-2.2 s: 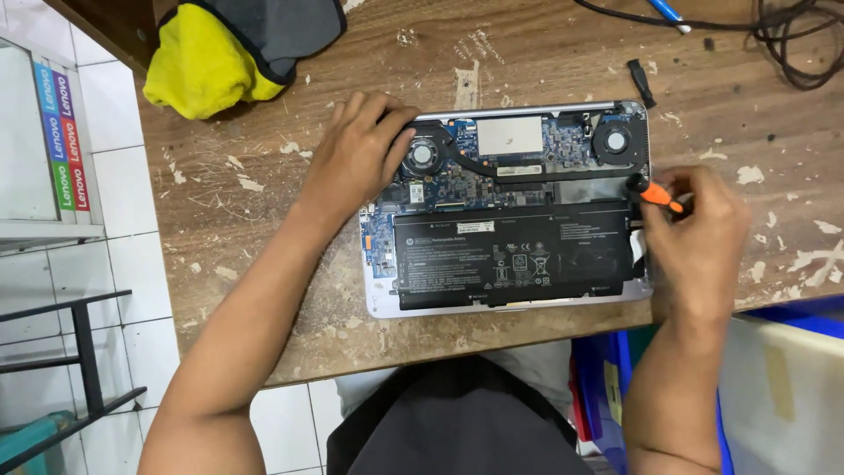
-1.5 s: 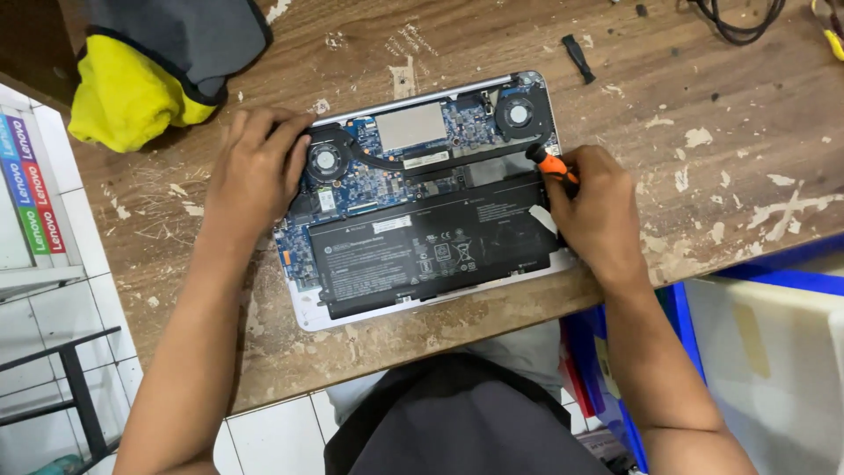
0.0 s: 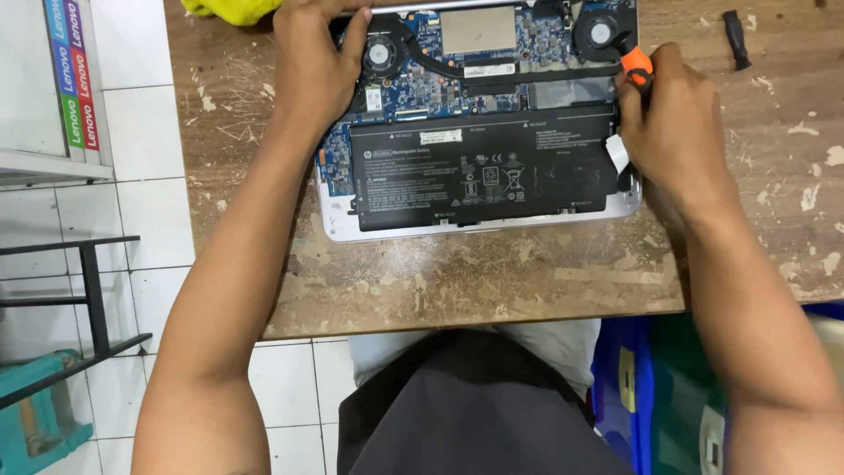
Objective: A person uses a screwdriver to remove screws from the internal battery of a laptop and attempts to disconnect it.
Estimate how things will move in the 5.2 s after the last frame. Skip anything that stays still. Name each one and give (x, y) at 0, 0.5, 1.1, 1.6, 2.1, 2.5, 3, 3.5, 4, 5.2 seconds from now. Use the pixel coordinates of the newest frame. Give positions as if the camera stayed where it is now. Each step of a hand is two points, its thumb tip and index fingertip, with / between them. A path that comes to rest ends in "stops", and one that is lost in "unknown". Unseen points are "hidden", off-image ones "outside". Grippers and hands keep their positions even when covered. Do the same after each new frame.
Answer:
orange and black screwdriver: (637, 65) (636, 50) (475, 175) (493, 178) (507, 139) (502, 153) (497, 165) (482, 182) (475, 175) (451, 191)
left hand: (364, 3)/(371, 1) (436, 67)/(431, 48) (464, 237)/(490, 128) (471, 225)/(502, 123) (443, 205)/(496, 130) (451, 217)/(496, 136) (453, 215)/(497, 137) (437, 200)/(496, 137) (422, 208)/(490, 137) (431, 215)/(489, 144)
right hand: (629, 78)/(652, 81) (625, 61)/(654, 67) (492, 150)/(496, 149) (505, 177)/(481, 164) (491, 169)/(476, 135) (480, 186)/(473, 149) (474, 199)/(470, 161) (454, 207)/(457, 184) (448, 204)/(451, 180) (429, 216)/(463, 173)

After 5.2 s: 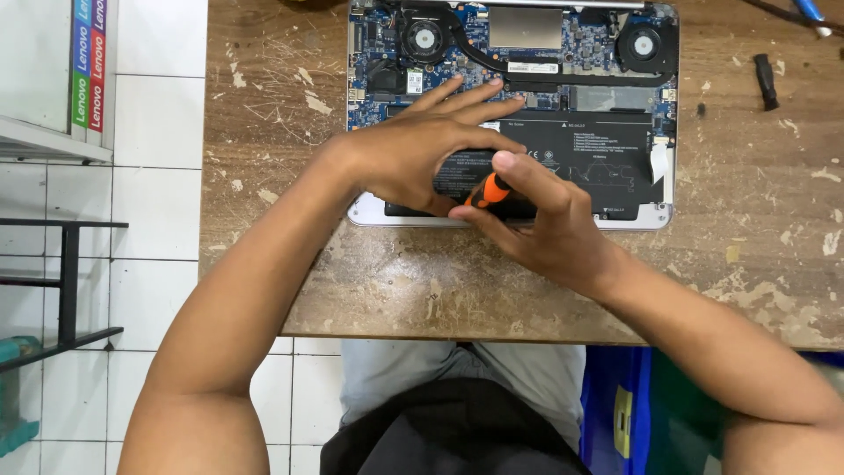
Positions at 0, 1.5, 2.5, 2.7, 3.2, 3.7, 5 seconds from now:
right hand: (458, 218)/(509, 170) (484, 205)/(513, 156) (477, 225)/(508, 178) (485, 210)/(509, 169) (488, 211)/(511, 154) (476, 225)/(500, 175) (482, 210)/(512, 151)

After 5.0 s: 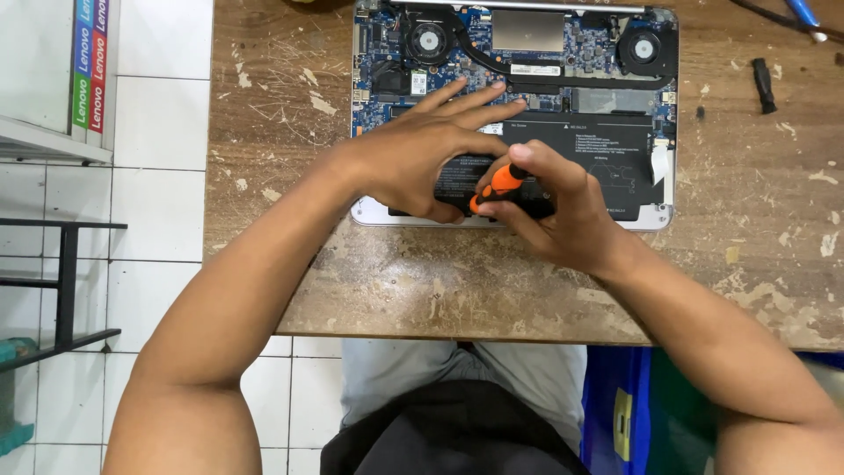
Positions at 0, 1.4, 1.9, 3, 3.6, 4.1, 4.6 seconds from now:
right hand: (486, 210)/(518, 150) (488, 213)/(515, 168) (488, 214)/(508, 165) (480, 225)/(509, 168) (483, 214)/(516, 161) (484, 211)/(514, 159) (489, 209)/(510, 151)

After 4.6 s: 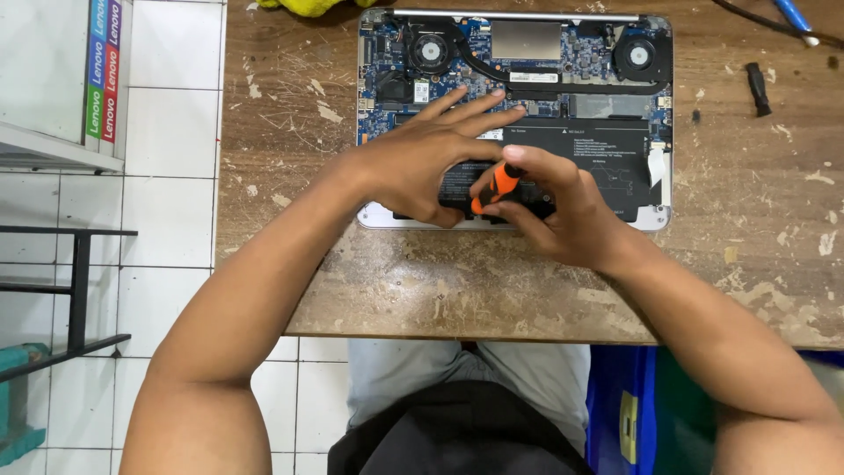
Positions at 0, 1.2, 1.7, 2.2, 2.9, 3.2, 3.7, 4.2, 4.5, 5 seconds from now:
left hand: (454, 225)/(525, 156) (459, 226)/(516, 170) (455, 225)/(522, 160) (456, 225)/(522, 161) (462, 228)/(509, 177) (453, 226)/(525, 161) (454, 225)/(525, 158) (454, 225)/(526, 154) (454, 225)/(525, 156) (455, 222)/(524, 162)

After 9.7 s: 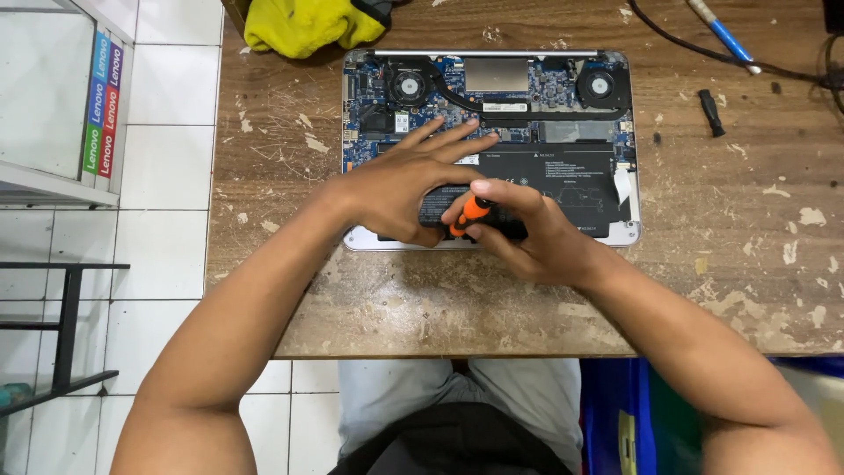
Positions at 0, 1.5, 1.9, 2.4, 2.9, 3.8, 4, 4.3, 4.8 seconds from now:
left hand: (433, 242)/(494, 189) (434, 242)/(489, 195) (436, 244)/(490, 192) (442, 192)/(493, 166) (471, 195)/(489, 187) (479, 205)/(479, 196) (480, 211)/(470, 185) (486, 207)/(476, 194) (479, 207)/(486, 197)
right hand: (470, 232)/(476, 188) (464, 230)/(484, 180) (468, 229)/(485, 175) (478, 226)/(499, 159) (475, 229)/(472, 207) (456, 223)/(459, 217) (461, 222)/(444, 222) (452, 237)/(442, 213) (454, 242)/(441, 223)

